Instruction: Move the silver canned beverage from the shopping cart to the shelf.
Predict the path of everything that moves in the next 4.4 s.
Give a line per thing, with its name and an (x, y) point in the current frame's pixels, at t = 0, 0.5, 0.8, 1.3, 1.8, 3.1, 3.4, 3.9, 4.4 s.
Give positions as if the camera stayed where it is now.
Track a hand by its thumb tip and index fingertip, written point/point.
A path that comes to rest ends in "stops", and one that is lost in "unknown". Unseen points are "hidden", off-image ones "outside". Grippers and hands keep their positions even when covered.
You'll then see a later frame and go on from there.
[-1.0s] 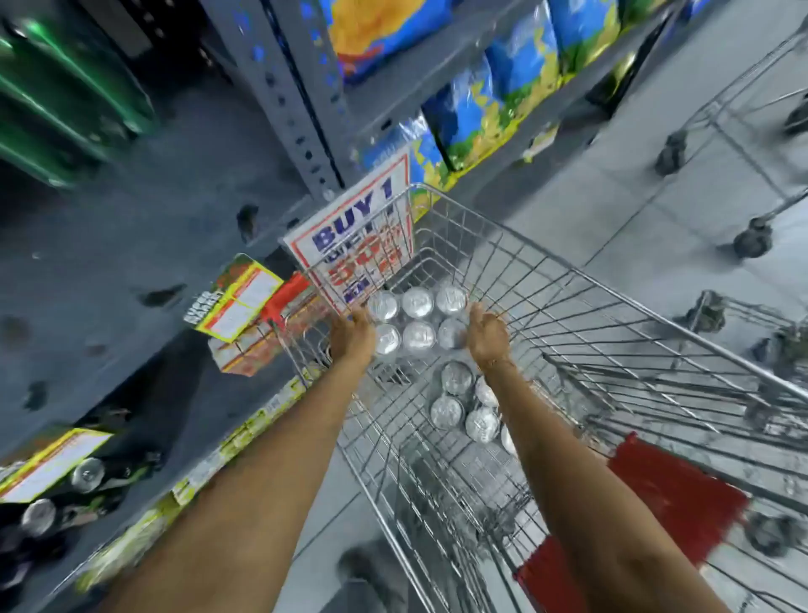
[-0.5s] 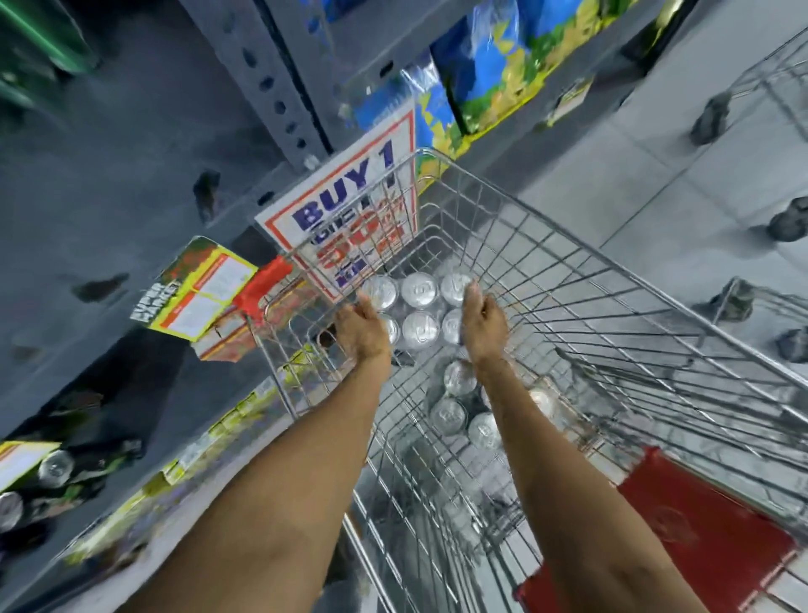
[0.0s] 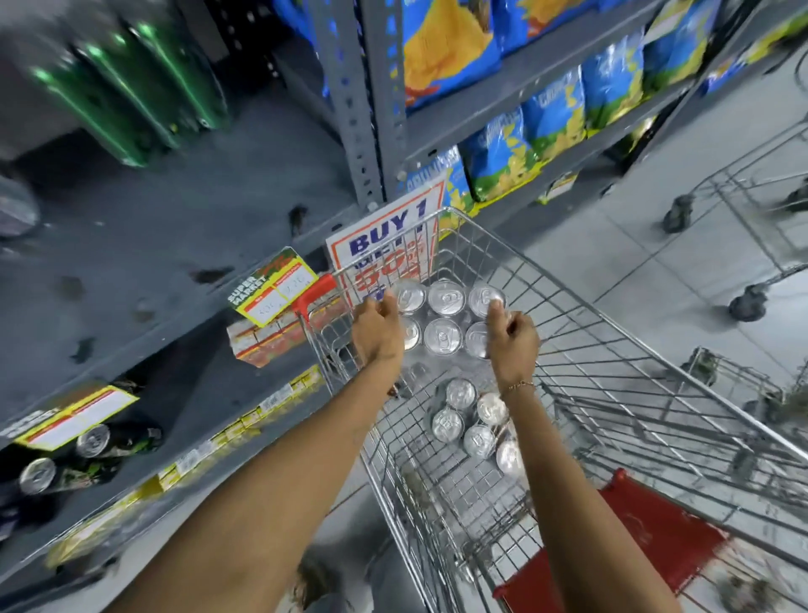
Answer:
silver Diet Coke six-pack: (443, 324) (301, 267) outside outside outside hidden hidden hidden outside
green can six-pack: (477, 427) (477, 427) (477, 427) hidden hidden (481, 424) (479, 423) (494, 399) (439, 289)
left hand: (386, 291)/(390, 310) (125, 209)/(131, 298) outside outside outside (458, 391)/(441, 399) (455, 393)/(444, 402) (459, 364)/(456, 385) (340, 233)/(343, 285)
right hand: (493, 300)/(496, 327) (364, 153)/(405, 232) outside/(19, 233) outside outside (543, 431)/(524, 439) (529, 428)/(519, 446) (552, 394)/(541, 417) (533, 228)/(528, 289)

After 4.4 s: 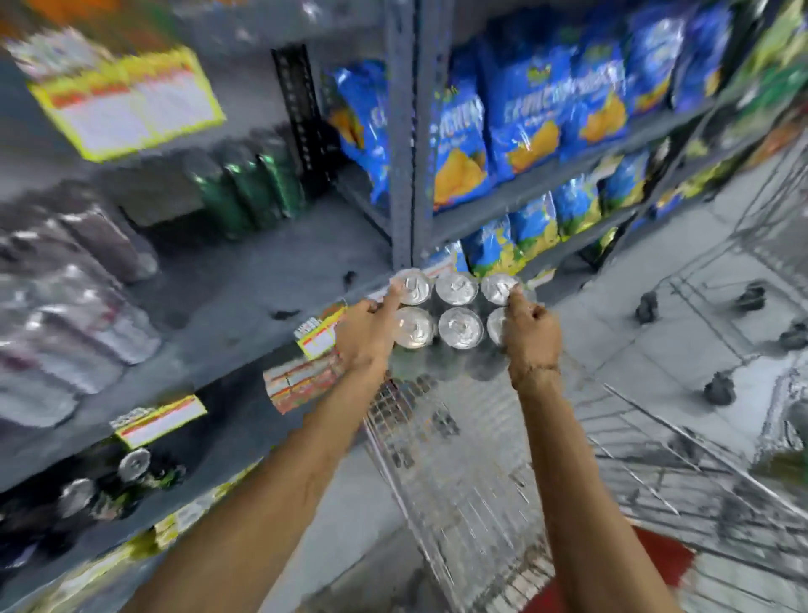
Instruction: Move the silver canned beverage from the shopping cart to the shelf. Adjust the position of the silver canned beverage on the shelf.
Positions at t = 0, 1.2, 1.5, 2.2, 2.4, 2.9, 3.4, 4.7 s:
silver Diet Coke six-pack: (69, 344) (69, 344) (69, 344) (69, 344) (69, 344) (69, 344) (69, 344) (59, 330)
green can six-pack: (456, 324) (243, 240) (248, 242) (260, 243) (277, 237) (289, 240) (289, 242) (286, 247)
left hand: (396, 280)/(390, 318) (170, 227)/(189, 271) (172, 232)/(197, 272) (201, 270)/(234, 268) (222, 267)/(244, 261) (236, 276)/(254, 269) (235, 277)/(256, 270) outside
right hand: (517, 285)/(516, 321) (285, 190)/(295, 209) (281, 190)/(294, 212) (312, 212)/(292, 233) (327, 207)/(308, 226) (341, 214)/(324, 234) (341, 214)/(323, 235) (102, 267)/(78, 290)

